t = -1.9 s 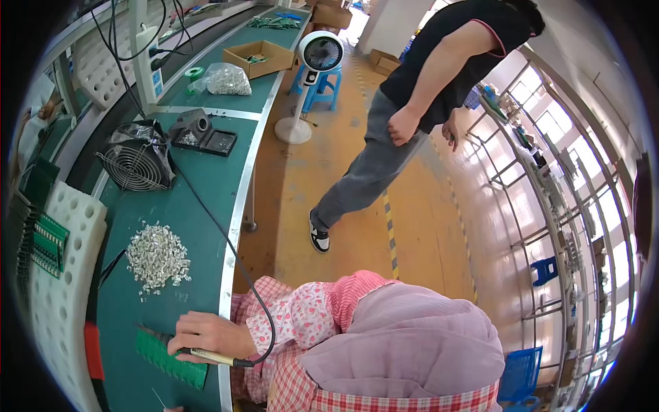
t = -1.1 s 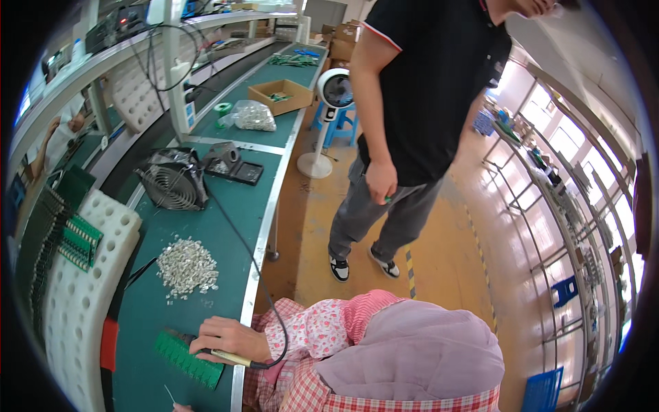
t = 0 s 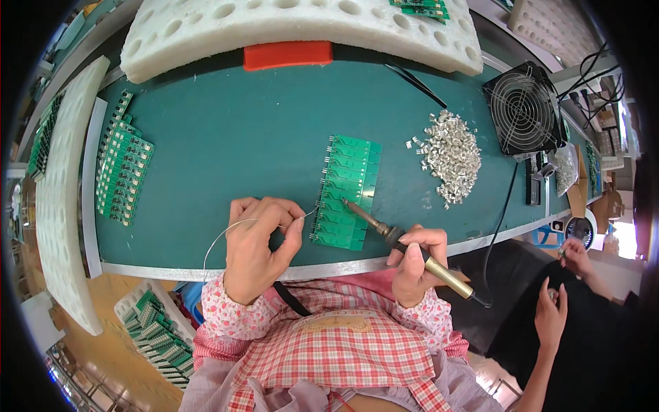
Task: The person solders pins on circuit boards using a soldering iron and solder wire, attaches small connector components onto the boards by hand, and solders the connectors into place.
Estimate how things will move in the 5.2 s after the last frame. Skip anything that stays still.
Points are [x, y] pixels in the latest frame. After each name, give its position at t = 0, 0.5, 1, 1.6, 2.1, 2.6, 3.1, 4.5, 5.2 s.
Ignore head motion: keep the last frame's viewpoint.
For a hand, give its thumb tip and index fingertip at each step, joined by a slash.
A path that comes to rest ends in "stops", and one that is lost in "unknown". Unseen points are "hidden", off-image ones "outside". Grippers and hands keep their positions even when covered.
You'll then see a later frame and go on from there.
soldering iron: [404, 244] [391, 245] [390, 242] [392, 249] [392, 247] [393, 245] [390, 245] [390, 252] [389, 255]
left hand: [295, 223]/[287, 229] [303, 220]/[291, 227] [305, 219]/[292, 228] [304, 223]/[292, 230] [303, 220]/[295, 227] [305, 219]/[297, 224] [309, 220]/[296, 225] [308, 228]/[294, 234] [309, 227]/[295, 230]
right hand: [412, 244]/[408, 236] [398, 244]/[396, 238] [396, 240]/[395, 235] [392, 247]/[392, 244] [397, 249]/[396, 242] [397, 245]/[397, 238] [393, 247]/[393, 240] [399, 251]/[396, 245] [396, 255]/[392, 248]

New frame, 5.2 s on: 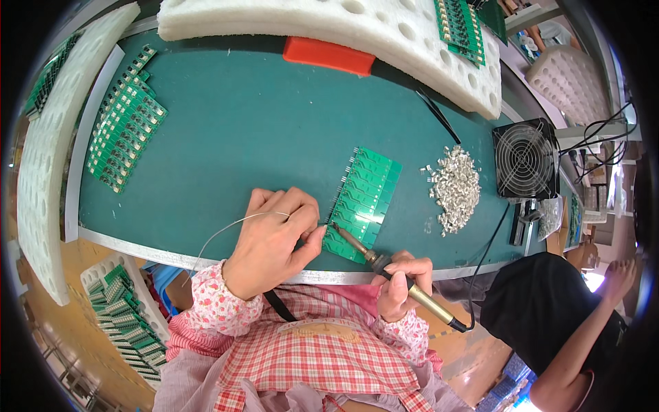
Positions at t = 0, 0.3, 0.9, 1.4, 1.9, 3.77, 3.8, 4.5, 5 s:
solder wire: [254, 215] [254, 215] [254, 216] [256, 217] [252, 223] [251, 221] [251, 221] [249, 227] [251, 228]

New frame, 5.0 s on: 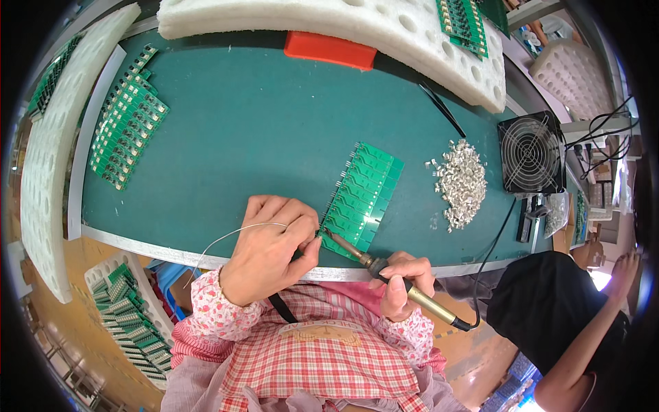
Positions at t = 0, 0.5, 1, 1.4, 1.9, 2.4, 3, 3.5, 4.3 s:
soldering iron: [387, 273] [387, 274] [387, 274] [390, 274] [389, 271] [387, 272] [374, 257] [406, 268] [389, 278]
solder wire: [253, 225] [254, 224] [254, 224] [254, 223] [257, 222] [258, 222] [273, 275] [241, 242] hidden
left hand: [311, 243]/[306, 239] [311, 242]/[304, 240] [311, 240]/[301, 241] [311, 241]/[301, 241] [314, 239]/[305, 240] [313, 238]/[305, 237] [320, 279]/[321, 276] [301, 262]/[280, 272] unknown
right hand: [393, 272]/[390, 267] [391, 276]/[390, 270] [395, 280]/[392, 270] [397, 274]/[393, 269] [393, 273]/[390, 267] [388, 273]/[389, 268] [352, 276]/[354, 267] [404, 273]/[401, 266] [391, 278]/[393, 270]

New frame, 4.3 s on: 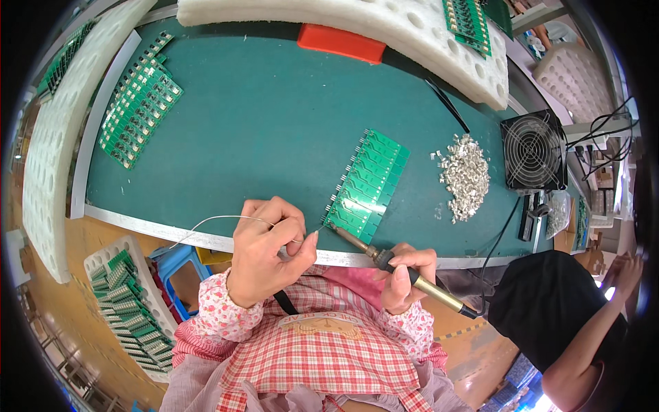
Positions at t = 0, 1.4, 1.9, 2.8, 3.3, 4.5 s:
soldering iron: [394, 265] [391, 267] [390, 266] [388, 267] [415, 258] [441, 229]
solder wire: hidden [249, 218] [249, 218] [250, 218] [253, 232] [263, 192]
green circuit board panel: [366, 186] [366, 186] [366, 186] [366, 186] [366, 186] [350, 180]
right hand: [396, 264]/[398, 257] [393, 269]/[396, 260] [390, 267]/[393, 258] [384, 268]/[389, 262] [416, 267]/[418, 259] [428, 229]/[433, 223]

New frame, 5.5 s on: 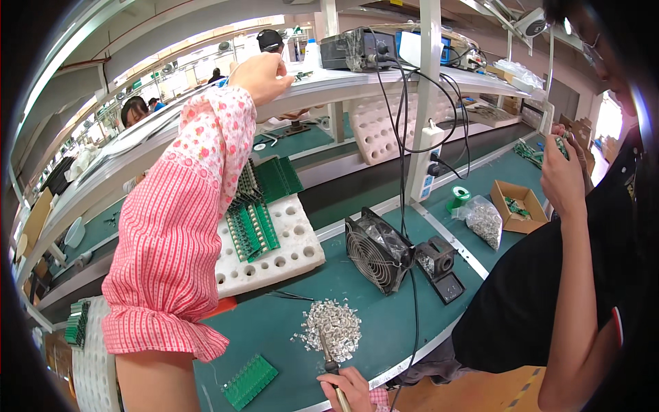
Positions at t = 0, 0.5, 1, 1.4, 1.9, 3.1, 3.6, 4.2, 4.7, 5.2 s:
soldering iron: [334, 375] [334, 378] [339, 373] [335, 379] [332, 376] [329, 382] [323, 386] [316, 384] [318, 387] [322, 378]
solder wire: [234, 54] [226, 50] [167, 318] [189, 333] [191, 352] [193, 364] [228, 304] [359, 117] [353, 84] outside
small narrow green circuit board: [303, 75] [274, 81] [206, 331] [222, 341] [216, 361] [212, 364] [145, 222] [348, 125] [369, 145] hidden
left hand: [288, 76]/[276, 76] [250, 88]/[245, 86] [193, 346]/[188, 343] [210, 353]/[207, 352] [206, 367]/[205, 369] [212, 377]/[202, 375] [150, 241]/[143, 238] [329, 129]/[318, 126] [345, 150]/[337, 131] outside
right hand: [325, 382]/[324, 378] [324, 386]/[324, 383] [330, 383]/[327, 378] [329, 386]/[325, 381] [328, 386]/[322, 379] [323, 390]/[318, 385] [316, 393]/[313, 389] [313, 386]/[310, 382] [312, 393]/[309, 390] [322, 387]/[315, 385]

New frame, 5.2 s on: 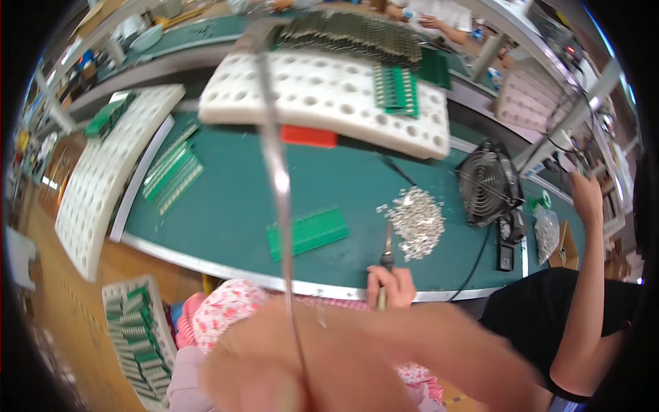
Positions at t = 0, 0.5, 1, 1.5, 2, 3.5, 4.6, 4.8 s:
soldering iron: [386, 268] [399, 268] [395, 267] [382, 263] [369, 264] [383, 264] stops
solder wire: [286, 268] [278, 369] [284, 276] [280, 251] [296, 259] [303, 176] [302, 168] hidden
green circuit board panel: [308, 233] [308, 233] [308, 233] [320, 229] [309, 229] [337, 186] [322, 178] [292, 153]
left hand: [453, 317]/outside outside [336, 294]/[339, 284] [302, 252]/[312, 232] [319, 267]/[309, 256] [311, 192]/[318, 193] [300, 180]/[313, 182] [288, 172]/[305, 172]
right hand: [376, 278]/[377, 272] [390, 272]/[390, 266] [383, 273]/[383, 264] [368, 271]/[370, 261] [349, 275]/[352, 263] [368, 270]/[368, 264] stops

